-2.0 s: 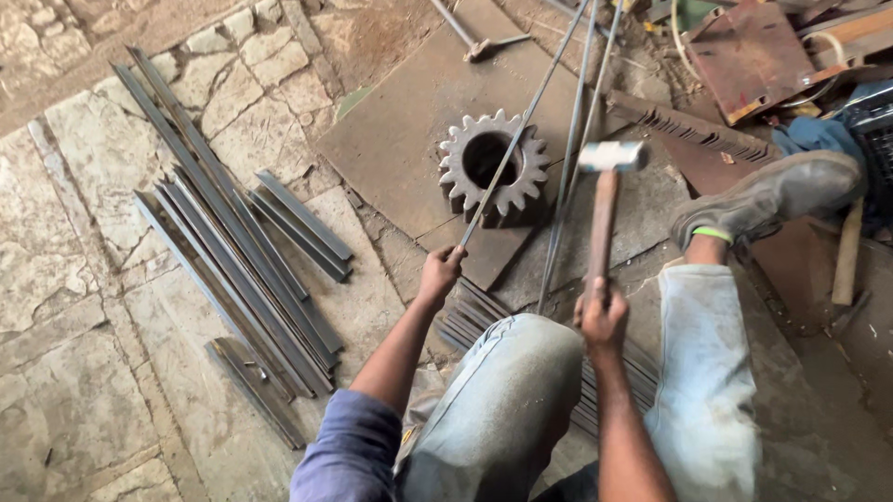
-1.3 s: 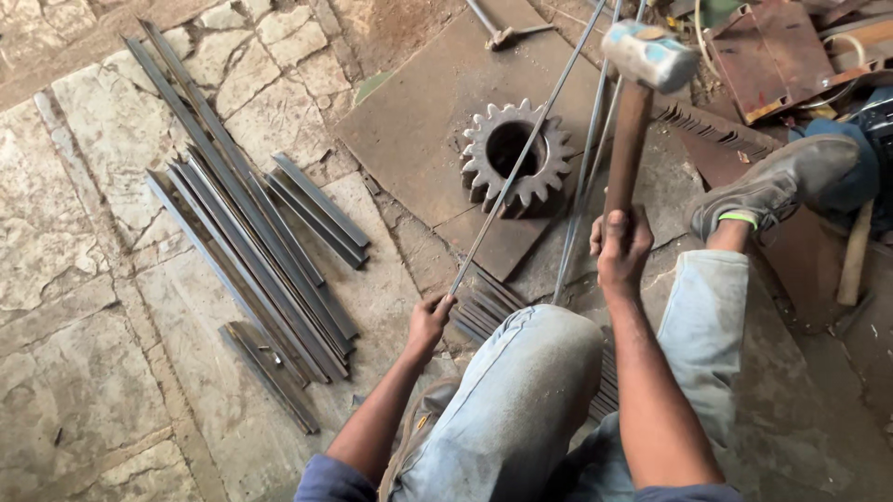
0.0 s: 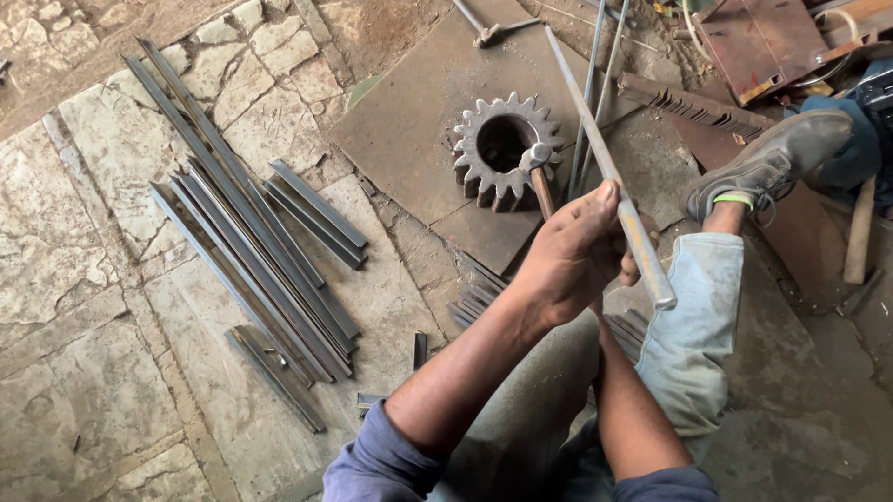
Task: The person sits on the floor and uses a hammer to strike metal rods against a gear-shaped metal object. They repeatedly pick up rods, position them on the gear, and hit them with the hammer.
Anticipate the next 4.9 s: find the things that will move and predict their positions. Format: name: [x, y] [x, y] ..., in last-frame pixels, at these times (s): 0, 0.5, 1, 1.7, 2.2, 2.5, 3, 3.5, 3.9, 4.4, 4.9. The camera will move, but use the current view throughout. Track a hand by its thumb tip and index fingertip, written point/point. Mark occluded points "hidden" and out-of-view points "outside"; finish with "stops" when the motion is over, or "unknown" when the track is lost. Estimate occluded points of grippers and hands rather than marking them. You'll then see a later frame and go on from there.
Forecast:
hammer with wooden handle: [544, 195] [545, 196] [571, 216] [569, 175] [548, 191] [552, 189] [552, 184] [592, 179] [550, 183] [560, 209] [539, 192]
long thin metal rod: [600, 151] [607, 144] [509, 192] [494, 211] [567, 167] [609, 144] [594, 141] [513, 173] [480, 229] [485, 246] [595, 191]
left hand: [605, 187]/[637, 212] [607, 148]/[642, 207] [474, 282]/[482, 295] [451, 330]/[454, 339] [558, 218]/[580, 243] [610, 172]/[637, 203] [584, 163]/[629, 186] [454, 289]/[459, 301] [411, 368]/[416, 384] [474, 287]/[486, 294] [583, 200]/[613, 208]
right hand: [590, 246]/[566, 245] [581, 242]/[557, 256] [588, 259]/[574, 281] [570, 232]/[572, 244] [571, 261]/[578, 259] [563, 256]/[578, 235] [569, 261]/[574, 263] [599, 247]/[588, 256] [572, 225]/[578, 236] [567, 254]/[573, 263] [563, 257]/[566, 253]

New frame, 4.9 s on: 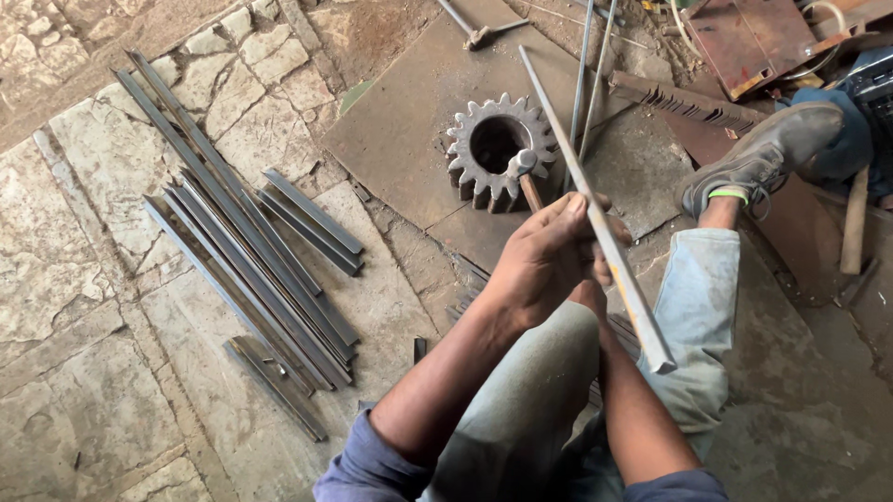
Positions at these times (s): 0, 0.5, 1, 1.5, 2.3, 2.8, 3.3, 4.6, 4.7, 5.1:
hammer with wooden handle: [532, 192] [534, 196] [552, 214] [592, 156] [569, 148] [527, 238] [515, 248] hidden hidden [549, 241]
long thin metal rod: [586, 192] [601, 187] [512, 219] [472, 221] [457, 252] [300, 91] outside [586, 152] [566, 150] [464, 188]
left hand: [575, 202]/[604, 208] [583, 171]/[613, 199] [511, 186]/[522, 195] [408, 334]/[413, 351] [391, 367]/[392, 383] [313, 181]/[334, 203] outside [595, 192]/[621, 215] [561, 183]/[590, 202] [438, 275]/[446, 289]
right hand: [557, 257]/[559, 252] [556, 258]/[557, 259] [571, 262]/[563, 281] [592, 227]/[584, 228] [576, 193]/[573, 217] [555, 300]/[559, 301] [547, 321]/[554, 313] [551, 321]/[552, 320] [550, 323]/[551, 323] [568, 308]/[564, 312]

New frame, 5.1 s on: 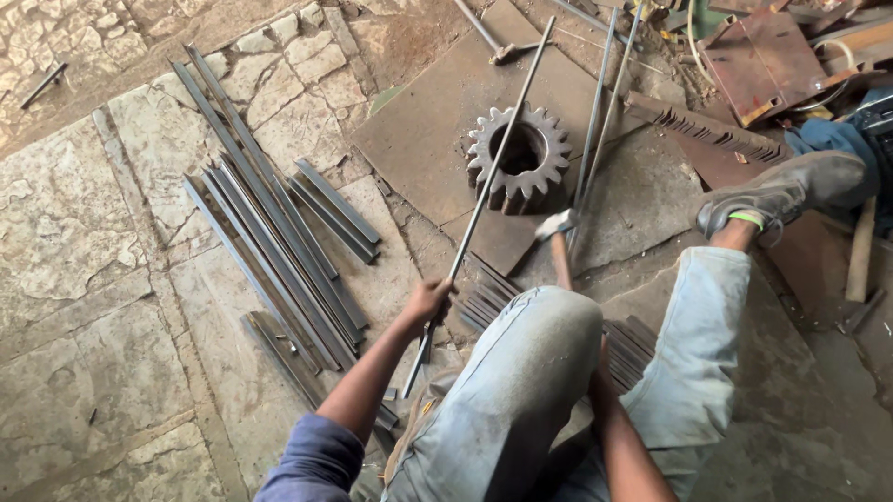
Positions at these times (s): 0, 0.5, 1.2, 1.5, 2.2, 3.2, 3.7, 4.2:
hammer with wooden handle: [561, 259] [566, 178] [553, 224] [546, 217] [549, 212] [571, 167] [591, 117] [620, 212]
long thin metal rod: [483, 199] [494, 212] [536, 218] [602, 178] [596, 177] [499, 207] [472, 257] [473, 246]
left hand: [450, 280]/[456, 295] [425, 343]/[430, 361] [529, 227]/[555, 241] [609, 222]/[642, 224] [602, 209]/[629, 229] [428, 340]/[432, 356] [388, 402]/[387, 416] [395, 381]/[391, 405]
right hand: [574, 326]/[570, 330] [573, 228]/[580, 231] [565, 264]/[571, 274] [592, 280]/[585, 288] [588, 267]/[578, 288] [581, 215]/[575, 237] [588, 166]/[592, 184] [618, 236]/[602, 259]

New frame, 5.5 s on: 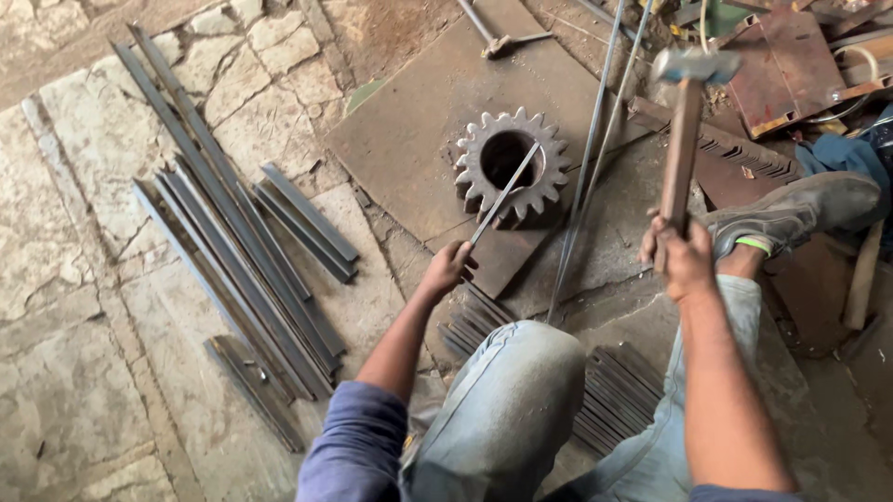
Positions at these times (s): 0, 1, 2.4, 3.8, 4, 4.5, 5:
hammer with wooden handle: [681, 146] [567, 226] [607, 310] [609, 326] [609, 327] [608, 331] [610, 323]
long thin metal rod: [467, 251] [417, 307] [268, 192] [315, 152] stops
long thin metal rod: [586, 153] [586, 153] [586, 153] [586, 153] [586, 153] [586, 153] [635, 158]
left hand: [471, 245]/[470, 252] [461, 247]/[458, 246] [327, 314]/[332, 319] [471, 261]/[455, 255] [560, 312]/[534, 306] [555, 325]/[544, 319] [556, 314]/[544, 302]
right hand: [653, 217]/[649, 213] [599, 256]/[594, 228] [603, 307]/[589, 317] [608, 350]/[604, 343] [604, 353]/[601, 348] [597, 360]/[592, 353] [595, 349]/[592, 342]

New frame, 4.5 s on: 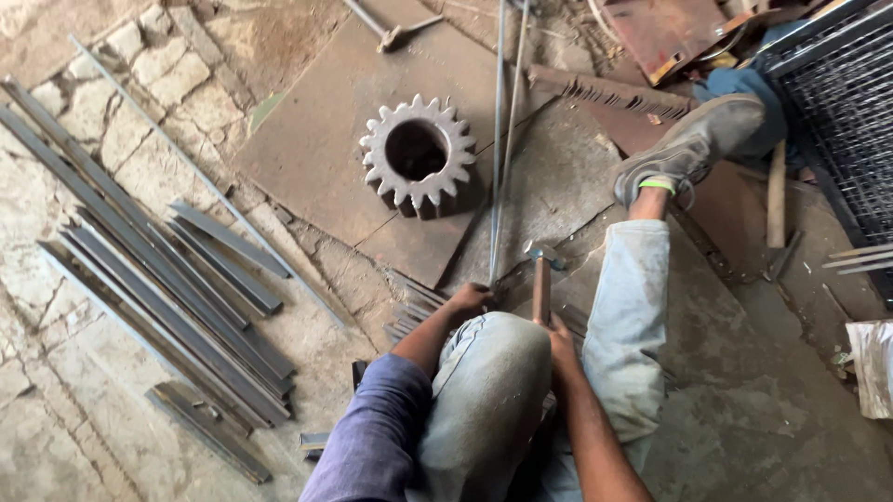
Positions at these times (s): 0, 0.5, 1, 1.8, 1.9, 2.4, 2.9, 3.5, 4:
hammer with wooden handle: [541, 293] [540, 284] [540, 283] [540, 289] [541, 292] [543, 304] [548, 289] [568, 183] [492, 152]
long thin metal rod: [498, 139] [505, 125] [513, 118] [539, 116] [546, 111] [551, 90] [504, 128] [464, 107] [448, 147]
left hand: [496, 300]/[487, 297] [495, 289]/[483, 282] [504, 246]/[502, 243] [540, 215]/[580, 198] [562, 208]/[608, 190] [569, 168]/[605, 204] [494, 192]/[519, 210] [410, 229]/[406, 238] [395, 274]/[395, 276]
right hand: [537, 322]/[533, 317] [531, 312]/[529, 306] [531, 310]/[533, 299] [533, 306]/[536, 291] [533, 306]/[536, 291] [536, 310]/[539, 295] [546, 300]/[539, 313] [563, 251]/[575, 219] [503, 197]/[510, 208]

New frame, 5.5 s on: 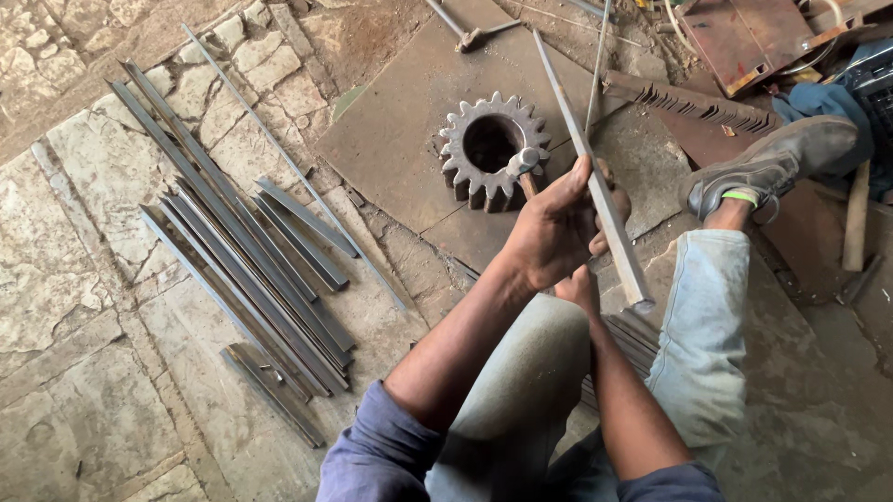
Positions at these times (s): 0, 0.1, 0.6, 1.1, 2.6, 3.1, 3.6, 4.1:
hammer with wooden handle: [530, 188] [528, 186] [550, 221] [616, 153] [548, 208] [544, 206] [552, 211] [633, 130]
long thin metal rod: [586, 160] [588, 161] [520, 199] [479, 198] [501, 213] [605, 167] [539, 174] [489, 203]
left hand: [577, 158]/[603, 181] [576, 158]/[603, 175] [518, 174]/[538, 201] [416, 323]/[418, 346] [487, 284]/[495, 275] [612, 215]/[643, 238] [532, 229]/[547, 246] [438, 339]/[431, 342]
right hand: [553, 262]/[560, 255] [553, 265]/[562, 258] [571, 262]/[559, 271] [617, 221]/[612, 201] [558, 251]/[563, 251] [633, 254]/[650, 261] [588, 251]/[581, 266] [612, 214]/[596, 209]

